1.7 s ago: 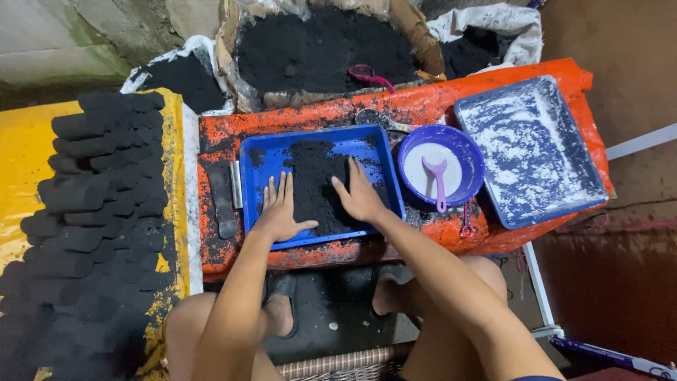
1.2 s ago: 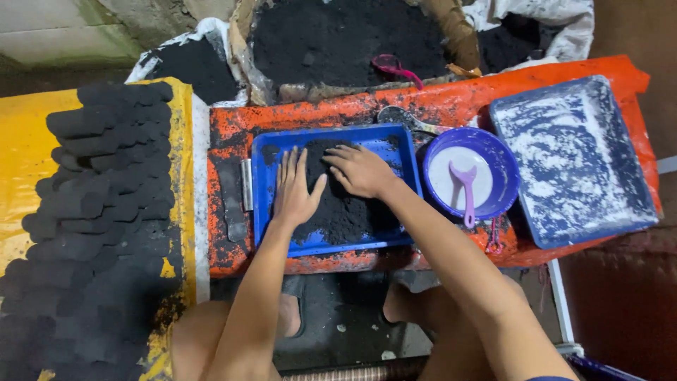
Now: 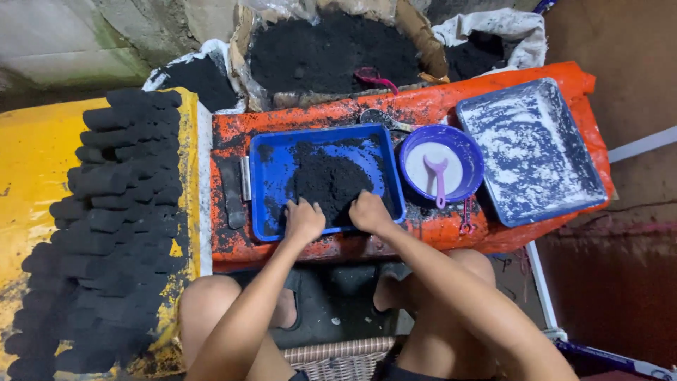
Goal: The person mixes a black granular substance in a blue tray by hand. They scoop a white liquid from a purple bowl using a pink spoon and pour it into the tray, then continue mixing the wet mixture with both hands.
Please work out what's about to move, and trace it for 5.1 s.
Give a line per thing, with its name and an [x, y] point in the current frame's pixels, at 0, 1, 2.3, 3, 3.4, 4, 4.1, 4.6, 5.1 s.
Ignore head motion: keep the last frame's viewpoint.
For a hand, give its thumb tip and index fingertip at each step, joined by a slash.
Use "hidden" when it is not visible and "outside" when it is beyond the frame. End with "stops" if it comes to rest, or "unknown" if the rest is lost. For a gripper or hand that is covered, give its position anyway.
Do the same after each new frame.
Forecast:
pink plastic spoon: [439, 176] [439, 176] [439, 176] [439, 172] [443, 168] [472, 160] [471, 162] [448, 162] [469, 162]
left hand: [315, 203]/[298, 201] [308, 226]/[304, 233] [333, 217]/[325, 188] [338, 208]/[329, 188] [340, 212]/[330, 190] [345, 207]/[334, 187] [347, 206]/[334, 188] [328, 180]/[324, 175] [325, 179]/[321, 173]
right hand: [355, 201]/[359, 207] [351, 224]/[361, 226] [331, 198]/[336, 194] [441, 170]/[459, 167] [448, 177]/[457, 174] [495, 164]/[490, 165] [488, 165]/[482, 166] [461, 163]/[461, 161] [476, 159]/[491, 167]

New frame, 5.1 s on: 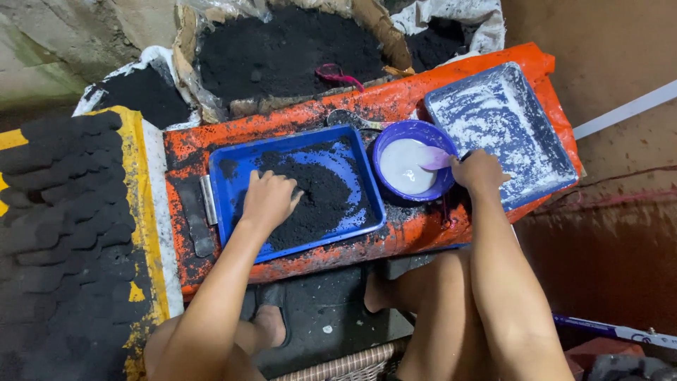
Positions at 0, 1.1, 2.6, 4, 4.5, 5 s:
purple plastic bowl: [415, 161] [417, 154] [304, 153] [272, 144] [213, 126] [213, 122]
pink plastic spoon: [444, 161] [429, 158] [345, 153] [316, 162] [319, 174] [317, 177]
mound of black granular mixture: [308, 199] [307, 198] [290, 205] stops
left hand: [297, 194]/[292, 188] [320, 195]/[312, 198] [258, 132]/[283, 143] [219, 133]/[244, 144] [158, 125]/[186, 136] [159, 126]/[183, 138]
right hand: [452, 158]/[466, 165] [453, 151]/[460, 153] [365, 144]/[377, 142] [338, 143]/[350, 159] [341, 154]/[351, 168] [335, 163]/[341, 163]

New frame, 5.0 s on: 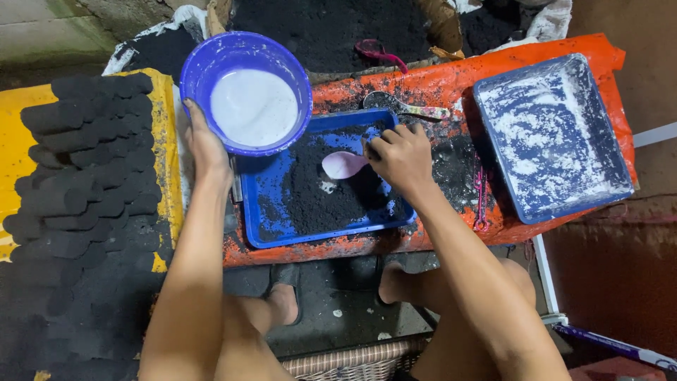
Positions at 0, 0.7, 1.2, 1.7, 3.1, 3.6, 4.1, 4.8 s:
purple plastic bowl: [246, 94] [303, 119] [316, 127] [301, 120] [246, 93] [290, 110] [315, 121] [291, 113]
pink plastic spoon: [351, 164] [362, 130] [353, 151] [330, 154] [350, 156] [360, 131] [351, 141] [341, 143]
left hand: [193, 95]/[215, 109] [245, 119]/[270, 126] [267, 111]/[293, 122] [244, 113]/[271, 124] [192, 104]/[207, 122] [234, 119]/[258, 126] [257, 112]/[285, 122] [237, 116]/[259, 122]
right hand: [371, 150]/[378, 151] [396, 112]/[402, 131] [364, 138]/[374, 145] [358, 136]/[367, 156] [377, 135]/[385, 148] [399, 111]/[404, 133] [377, 123]/[385, 133] [377, 125]/[381, 146]

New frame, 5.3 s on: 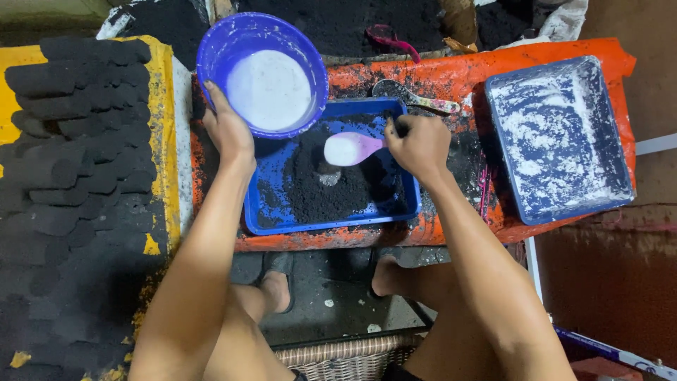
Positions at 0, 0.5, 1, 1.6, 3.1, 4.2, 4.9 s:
purple plastic bowl: [262, 75] [272, 75] [306, 92] [351, 115] [468, 158] stops
pink plastic spoon: [360, 147] [358, 149] [368, 113] [473, 170] stops
left hand: [209, 89]/[227, 95] [215, 92]/[235, 96] [252, 98]/[271, 103] [299, 95]/[323, 108] [297, 149]/[289, 140] [321, 154]/[316, 135] [320, 153]/[320, 136]
right hand: [389, 125]/[398, 143] [387, 125]/[394, 134] [406, 99]/[413, 124] [400, 121]/[401, 119] [507, 175]/[511, 183] [342, 170]/[356, 144] [327, 189]/[347, 144]

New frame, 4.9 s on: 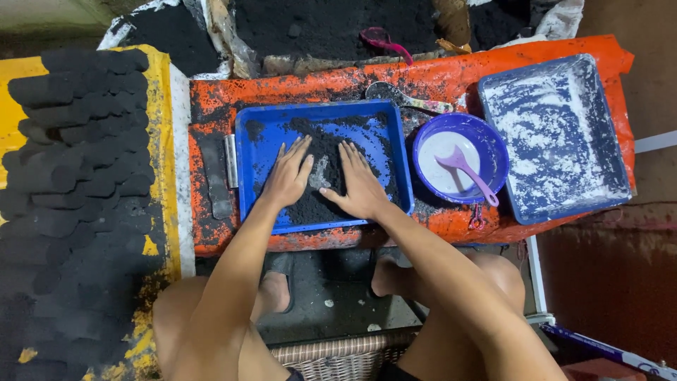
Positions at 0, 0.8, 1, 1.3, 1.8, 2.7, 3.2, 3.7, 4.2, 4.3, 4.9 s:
mound of black granular mixture: [323, 180] [331, 176] [332, 176] [327, 178] [326, 177] [325, 179] [325, 189] [329, 193] [320, 184] stops
left hand: [312, 155]/[312, 138] [320, 165]/[315, 137] [320, 165]/[316, 137] [327, 208]/[313, 143] [319, 211]/[307, 142] [334, 188]/[308, 145] [338, 194]/[309, 147] [341, 193]/[314, 150] [285, 162]/[282, 151] [291, 167]/[287, 155] [326, 219]/[303, 147]
right hand: [318, 191]/[338, 146] [314, 215]/[338, 145] [314, 215]/[339, 144] [316, 203]/[339, 146] [325, 207]/[343, 146] [321, 189]/[340, 148] [320, 209]/[335, 150] [322, 203]/[333, 152] [300, 213]/[291, 192] [303, 204]/[301, 191] [319, 202]/[340, 143]

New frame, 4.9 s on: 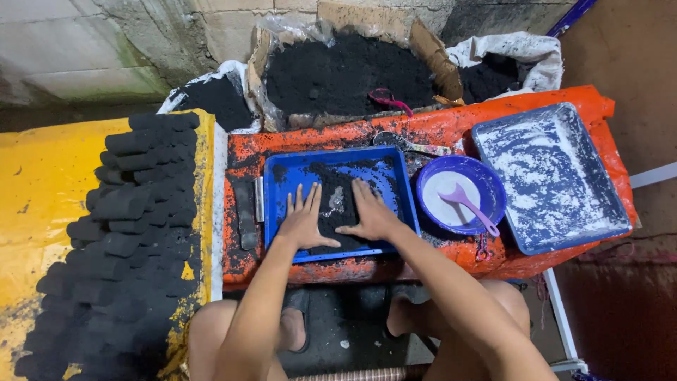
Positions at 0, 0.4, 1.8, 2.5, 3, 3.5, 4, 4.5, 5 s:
left hand: [341, 249]/[321, 186] [340, 241]/[328, 187] [342, 224]/[304, 192] [337, 232]/[314, 192] [328, 226]/[319, 190] [323, 223]/[320, 199] [322, 218]/[322, 198] [334, 224]/[330, 192] [329, 209]/[326, 198]
right hand: [335, 232]/[352, 182] [335, 226]/[347, 181] [346, 225]/[355, 201] [344, 204]/[349, 185] [329, 230]/[333, 180] [342, 219]/[336, 194] [349, 218]/[346, 198] [339, 218]/[335, 197] [346, 209]/[349, 203]

